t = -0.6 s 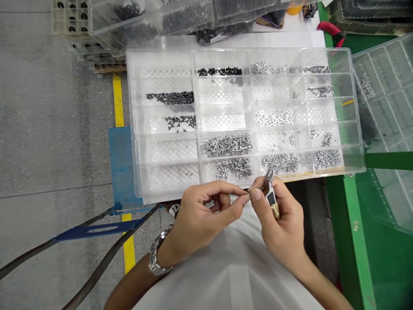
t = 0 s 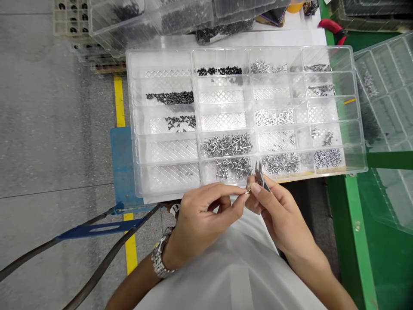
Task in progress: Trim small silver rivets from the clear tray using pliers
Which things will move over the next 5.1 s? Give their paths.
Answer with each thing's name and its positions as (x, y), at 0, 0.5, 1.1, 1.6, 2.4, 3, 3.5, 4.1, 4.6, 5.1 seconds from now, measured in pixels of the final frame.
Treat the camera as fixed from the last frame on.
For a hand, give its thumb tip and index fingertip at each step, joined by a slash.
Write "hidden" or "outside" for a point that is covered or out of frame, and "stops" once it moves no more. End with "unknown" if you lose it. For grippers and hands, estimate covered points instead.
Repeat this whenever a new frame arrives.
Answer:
small cutting pliers with yellow-black handles: (262, 181) (274, 190) (270, 186) (262, 180) (259, 177) (267, 177) (265, 125) (260, 89) (297, 179) (306, 154)
small silver rivet: (247, 191) (251, 190) (250, 191) (251, 193) (251, 192) (254, 185) hidden hidden hidden hidden
left hand: (242, 197)/(246, 197) (249, 193)/(247, 197) (257, 199)/(249, 203) (254, 197)/(247, 202) (258, 201)/(249, 201) (253, 196)/(246, 200) (222, 179)/(218, 186) (217, 174)/(217, 180) (272, 175)/(264, 182) (236, 155)/(245, 162)
right hand: (253, 185)/(249, 195) (254, 188)/(254, 193) (253, 188)/(252, 196) (254, 184)/(250, 197) (251, 184)/(248, 193) (257, 182)/(253, 193) (251, 121)/(253, 132) (242, 92)/(241, 100) (271, 179)/(273, 177) (295, 151)/(294, 145)

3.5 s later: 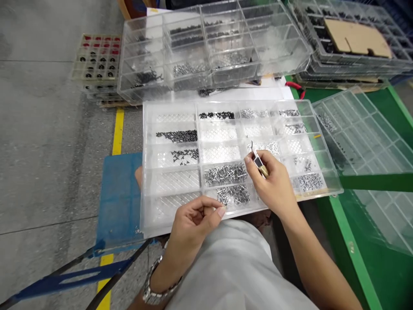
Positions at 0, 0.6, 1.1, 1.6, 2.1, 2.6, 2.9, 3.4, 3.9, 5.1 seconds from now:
small cutting pliers with yellow-black handles: (257, 161) (251, 134) (289, 205) (293, 181) (273, 188) (297, 186) (309, 193) (305, 216) (307, 211) (285, 207)
handful of small silver rivets: hidden hidden hidden (264, 188) (264, 188) (280, 186) (286, 189) (272, 201) (255, 194) (244, 194)
left hand: (226, 208)/(223, 214) (222, 203)/(221, 209) (268, 202)/(262, 209) (237, 186)/(244, 191) (213, 188)/(224, 191) (220, 185)/(243, 183) (258, 183)/(274, 182) (270, 183)/(290, 184) (254, 179)/(273, 169) (243, 181)/(259, 169)
right hand: (246, 159)/(248, 166) (238, 136)/(237, 141) (268, 206)/(269, 204) (284, 179)/(282, 173) (272, 192)/(270, 188) (279, 188)/(287, 188) (288, 192)/(295, 192) (284, 213)/(289, 209) (281, 208)/(292, 214) (263, 201)/(269, 207)

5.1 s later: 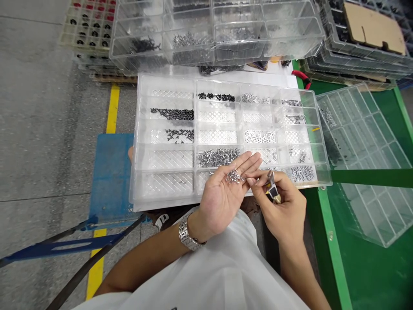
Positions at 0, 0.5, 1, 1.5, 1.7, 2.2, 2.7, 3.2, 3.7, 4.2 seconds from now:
small cutting pliers with yellow-black handles: (273, 189) (281, 186) (282, 179) (282, 182) (281, 181) (277, 179) (312, 182) (313, 182) (301, 184) (291, 179)
handful of small silver rivets: (234, 177) (236, 179) (225, 180) (223, 180) (222, 181) (230, 182) (263, 176) hidden hidden hidden
small silver rivet: hidden (253, 175) (253, 174) (251, 174) (251, 173) (258, 177) (295, 175) (295, 174) (282, 176) (275, 175)
left hand: (235, 163)/(253, 152) (246, 164)/(257, 162) (252, 174)/(253, 174) (249, 173)/(251, 172) (249, 174)/(250, 172) (256, 178)/(258, 177) (270, 158)/(279, 161) (274, 161)/(284, 165) (281, 180)/(281, 175) (277, 177)/(277, 177)
right hand: (253, 183)/(258, 188) (258, 178)/(266, 185) (259, 176)/(267, 177) (257, 178)/(266, 179) (258, 178)/(265, 177) (261, 177)/(259, 173) (299, 174)/(295, 172) (299, 175)/(296, 173) (283, 179)/(284, 176) (273, 177)/(275, 172)

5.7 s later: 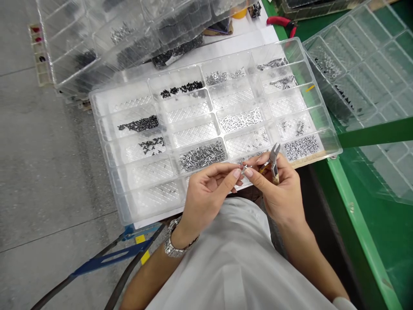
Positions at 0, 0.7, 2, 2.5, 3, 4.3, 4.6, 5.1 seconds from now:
small cutting pliers with yellow-black handles: (274, 164) (306, 161) (256, 157) (240, 159) (242, 155) stops
small silver rivet: (243, 170) (228, 165) (240, 148) (238, 149) (240, 150) stops
left hand: (242, 171)/(244, 171) (228, 168)/(234, 169) (240, 148)/(236, 153) (240, 148)/(236, 156) (241, 150)/(238, 156) (242, 151)/(238, 156) (243, 150)/(240, 156) (245, 148)/(240, 155)
right hand: (246, 173)/(259, 166) (276, 159)/(290, 157) (258, 161)/(245, 162) (241, 163)/(234, 167) (243, 161)/(237, 170) (243, 161)/(235, 167) (244, 159)/(236, 167) (244, 157)/(238, 169)

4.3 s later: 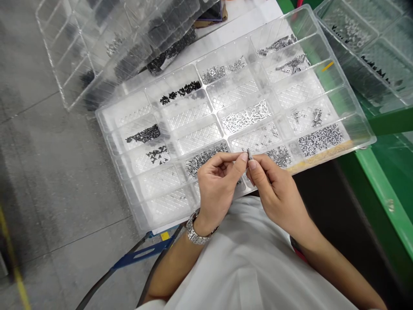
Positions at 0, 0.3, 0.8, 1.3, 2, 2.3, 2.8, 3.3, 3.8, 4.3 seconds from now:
small cutting pliers with yellow-black handles: (249, 158) (250, 159) (251, 156) (251, 154) (268, 162) (264, 164) (258, 170) (259, 174) (256, 193) (260, 183)
small silver rivet: (247, 153) (249, 153) (249, 150) (249, 149) (245, 164) (240, 167) (231, 178) (226, 175) stops
left hand: (248, 155)/(245, 159) (250, 153)/(247, 159) (252, 151)/(248, 158) (252, 150)/(247, 155) (249, 170)/(247, 169) (237, 179)/(237, 162) (228, 184)/(229, 180) (222, 181)/(223, 177) (226, 178)/(229, 178) (227, 180)/(229, 178)
right hand: (250, 165)/(242, 172) (252, 163)/(244, 171) (251, 161)/(247, 173) (251, 158)/(246, 172) (249, 161)/(245, 164) (243, 166)/(240, 166) (234, 179)/(234, 167) (232, 178)/(233, 164) (238, 182)/(231, 181) (236, 176)/(241, 171)

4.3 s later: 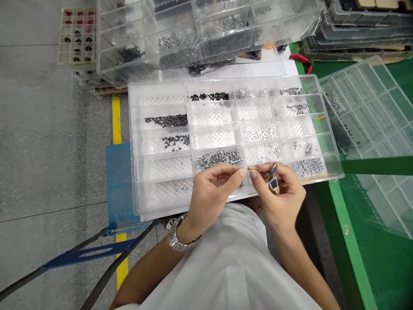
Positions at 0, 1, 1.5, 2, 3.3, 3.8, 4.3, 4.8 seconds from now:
small cutting pliers with yellow-black handles: (273, 181) (238, 134) (253, 139) (266, 157) (283, 192) (287, 184) (277, 177) (275, 177)
small silver rivet: (248, 170) (227, 135) (238, 134) hidden hidden hidden hidden hidden
left hand: (248, 173)/(247, 173) (234, 184)/(235, 186) (235, 182)/(236, 185) (234, 177)/(235, 178) (250, 194)/(262, 190) (251, 185)/(258, 178) (237, 167)/(238, 164) (236, 164)/(238, 164)
right hand: (253, 173)/(259, 169) (228, 134)/(228, 131) (240, 135)/(241, 134) (252, 154)/(254, 152) (262, 196)/(267, 192) (268, 178)/(272, 177) (268, 174)/(272, 173) (270, 180)/(270, 178)

